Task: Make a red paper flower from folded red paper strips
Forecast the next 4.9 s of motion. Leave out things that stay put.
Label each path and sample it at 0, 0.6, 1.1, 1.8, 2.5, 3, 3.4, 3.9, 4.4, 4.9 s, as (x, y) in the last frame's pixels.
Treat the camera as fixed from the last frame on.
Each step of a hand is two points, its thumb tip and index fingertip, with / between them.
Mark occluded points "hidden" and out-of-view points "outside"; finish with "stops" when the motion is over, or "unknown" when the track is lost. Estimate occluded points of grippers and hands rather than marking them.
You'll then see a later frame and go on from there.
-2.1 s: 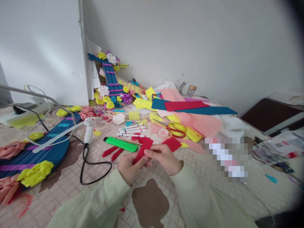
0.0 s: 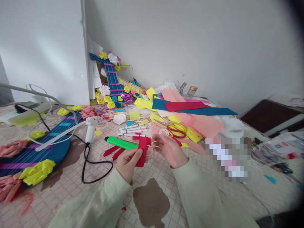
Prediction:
folded red paper strip: (143, 151) (145, 151) (145, 153) (148, 156) (147, 161) (145, 164) stops
left hand: (144, 150)/(146, 150) (147, 153)/(145, 151) (147, 155)/(144, 153) (146, 153)/(144, 153) (146, 153)/(145, 150) (145, 153)/(145, 150) (143, 151)/(144, 149) (143, 153)/(143, 151) (149, 156)/(146, 153) (148, 155)/(147, 151)
right hand: (162, 135)/(153, 137) (152, 147)/(150, 142) (151, 149)/(153, 139) (152, 149)/(151, 142) (149, 148)/(151, 149) (151, 150)/(149, 149) (150, 153)/(144, 153) (149, 151)/(146, 148) stops

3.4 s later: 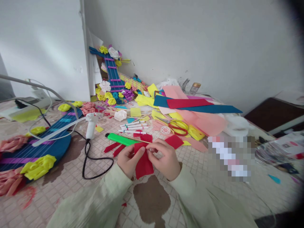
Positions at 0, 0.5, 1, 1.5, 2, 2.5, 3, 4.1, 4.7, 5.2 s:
left hand: (144, 148)/(144, 147) (144, 150)/(144, 148) (150, 153)/(147, 150) (149, 152)/(148, 149) (149, 154)/(148, 151) (150, 154)/(148, 151) (149, 153)/(148, 152) (149, 153)/(148, 152) (149, 154)/(148, 153) (148, 152)/(147, 150)

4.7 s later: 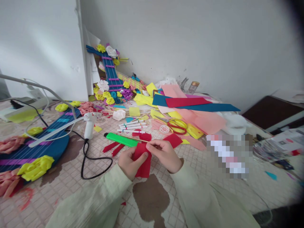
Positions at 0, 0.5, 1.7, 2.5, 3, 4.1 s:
left hand: (148, 153)/(147, 152) (147, 151)/(146, 149) (144, 149)/(144, 148) (144, 148)/(143, 147) (148, 153)/(148, 151) (145, 148)/(142, 146)

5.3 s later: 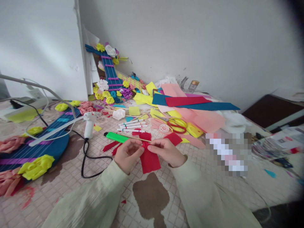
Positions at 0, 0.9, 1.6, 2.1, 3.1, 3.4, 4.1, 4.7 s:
left hand: (145, 149)/(141, 144) (146, 148)/(144, 148) (145, 148)/(144, 148) (145, 148)/(144, 148) (145, 146)/(143, 153) (145, 148)/(142, 155) (146, 151)/(146, 153) (147, 151)/(146, 156)
right hand: (147, 147)/(147, 151) (146, 152)/(149, 155) (145, 155)/(148, 158) (145, 151)/(145, 153) (147, 149)/(145, 148) (147, 149)/(146, 148) (147, 146)/(146, 147) (147, 146)/(145, 147)

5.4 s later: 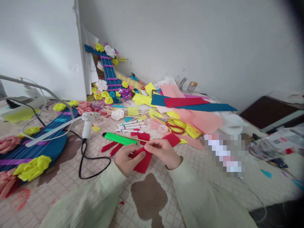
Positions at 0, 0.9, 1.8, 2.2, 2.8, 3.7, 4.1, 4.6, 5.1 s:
left hand: (145, 152)/(144, 157) (146, 152)/(144, 158) (142, 148)/(141, 153) (145, 152)/(142, 158) (144, 158)/(144, 158) (144, 150)/(146, 153) (142, 148)/(145, 148) stops
right hand: (145, 147)/(144, 148) (145, 147)/(144, 149) (145, 147)/(145, 149) (144, 150)/(143, 148) (145, 149)/(143, 143) (148, 143)/(147, 143) (150, 144)/(147, 144) (147, 148)/(142, 148) (148, 148)/(143, 146)

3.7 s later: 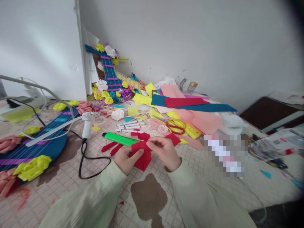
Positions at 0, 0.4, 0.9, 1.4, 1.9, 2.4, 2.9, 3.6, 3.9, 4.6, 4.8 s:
right hand: (148, 143)/(147, 143) (150, 144)/(147, 144) (147, 148)/(142, 148) (148, 148)/(143, 146) (145, 146)/(144, 148) (145, 147)/(143, 147) (145, 147)/(144, 146) (144, 147)/(143, 149) (144, 148)/(143, 148) (145, 148)/(144, 149) (145, 148)/(144, 150)

